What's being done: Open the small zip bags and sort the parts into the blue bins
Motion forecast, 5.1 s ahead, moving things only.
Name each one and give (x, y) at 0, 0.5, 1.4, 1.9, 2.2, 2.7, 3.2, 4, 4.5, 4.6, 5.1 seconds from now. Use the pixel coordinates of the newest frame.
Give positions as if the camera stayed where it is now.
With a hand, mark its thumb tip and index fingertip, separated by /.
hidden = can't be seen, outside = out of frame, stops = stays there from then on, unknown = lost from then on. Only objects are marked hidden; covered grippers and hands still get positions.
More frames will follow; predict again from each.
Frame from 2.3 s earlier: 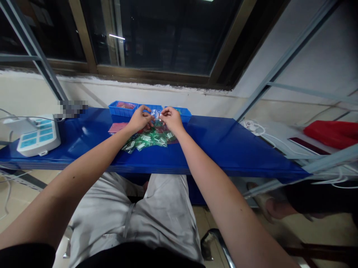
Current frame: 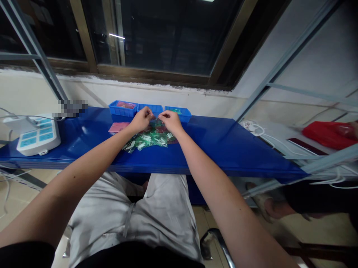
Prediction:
small green zip bag: hidden hidden hidden hidden hidden hidden (159, 124) (157, 116) (156, 118) stops
left hand: (152, 115)/(152, 116) (154, 117)/(153, 119) (154, 117)/(151, 114) (151, 116)/(153, 114) (152, 116)/(153, 106) (150, 116)/(150, 103) (156, 126)/(161, 124) (155, 117)/(153, 116) (153, 115)/(153, 114) stops

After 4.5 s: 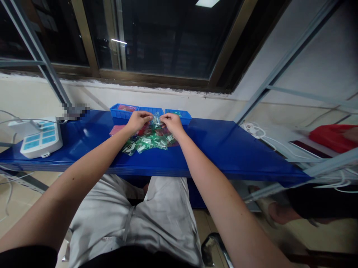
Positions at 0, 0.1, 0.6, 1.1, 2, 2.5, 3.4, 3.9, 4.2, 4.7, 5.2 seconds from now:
small green zip bag: (156, 121) (156, 121) (155, 121) (156, 118) (176, 111) (176, 112) (175, 115) hidden hidden hidden hidden
left hand: (153, 118)/(153, 117) (154, 117)/(154, 116) (154, 117)/(152, 118) (153, 121)/(151, 117) (154, 127)/(155, 123) (155, 129)/(155, 125) (155, 131)/(158, 126) (155, 122)/(155, 122) (153, 119)/(151, 124) (152, 119)/(150, 123) (154, 117)/(153, 119)
right hand: (160, 118)/(159, 119) (159, 119)/(159, 119) (159, 119)/(159, 119) (158, 119)/(160, 119) (174, 116)/(174, 109) unknown

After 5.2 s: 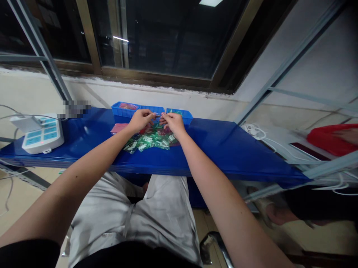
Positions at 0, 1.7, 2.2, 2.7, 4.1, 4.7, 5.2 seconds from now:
small green zip bag: hidden hidden (158, 127) (156, 119) (158, 119) (157, 120) (178, 109)
left hand: (156, 116)/(154, 118) (151, 127)/(155, 122) (153, 129)/(160, 129) (154, 116)/(151, 119) (155, 116)/(154, 117) (154, 120)/(153, 117) (152, 119)/(153, 117)
right hand: (160, 114)/(161, 118) (161, 121)/(160, 121) (161, 121)/(160, 122) (159, 117)/(160, 118) (160, 117)/(163, 117) (161, 119)/(159, 119) (174, 116)/(176, 107)

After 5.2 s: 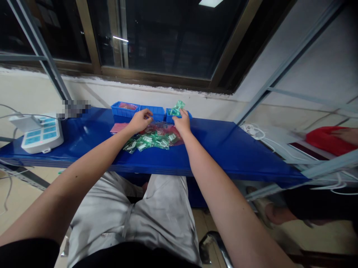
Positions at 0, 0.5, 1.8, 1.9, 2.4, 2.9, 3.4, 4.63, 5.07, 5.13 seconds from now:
right hand: (174, 116)/(176, 107) (178, 117)/(176, 114) (161, 119)/(161, 118) (161, 119)/(161, 118) (161, 120)/(160, 117) (160, 117)/(160, 118) (160, 119)/(163, 116) (164, 120)/(161, 119) (163, 123)/(159, 123) (163, 123)/(159, 122)

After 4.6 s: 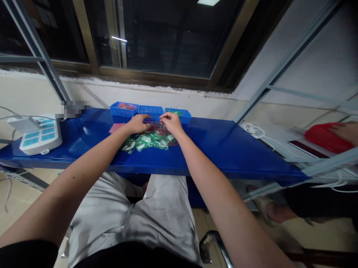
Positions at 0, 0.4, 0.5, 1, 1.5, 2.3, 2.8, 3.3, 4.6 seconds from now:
small clear zip bag: (156, 127) (156, 126) (155, 125) (157, 123) (157, 121) (155, 120) (154, 116) hidden hidden
left hand: (150, 126)/(152, 120) (150, 126)/(152, 126) (150, 124)/(152, 125) (154, 117)/(152, 123) (153, 121)/(154, 123) (152, 119)/(149, 115) (149, 116)/(147, 112) (149, 117)/(150, 108) (151, 120)/(149, 118)

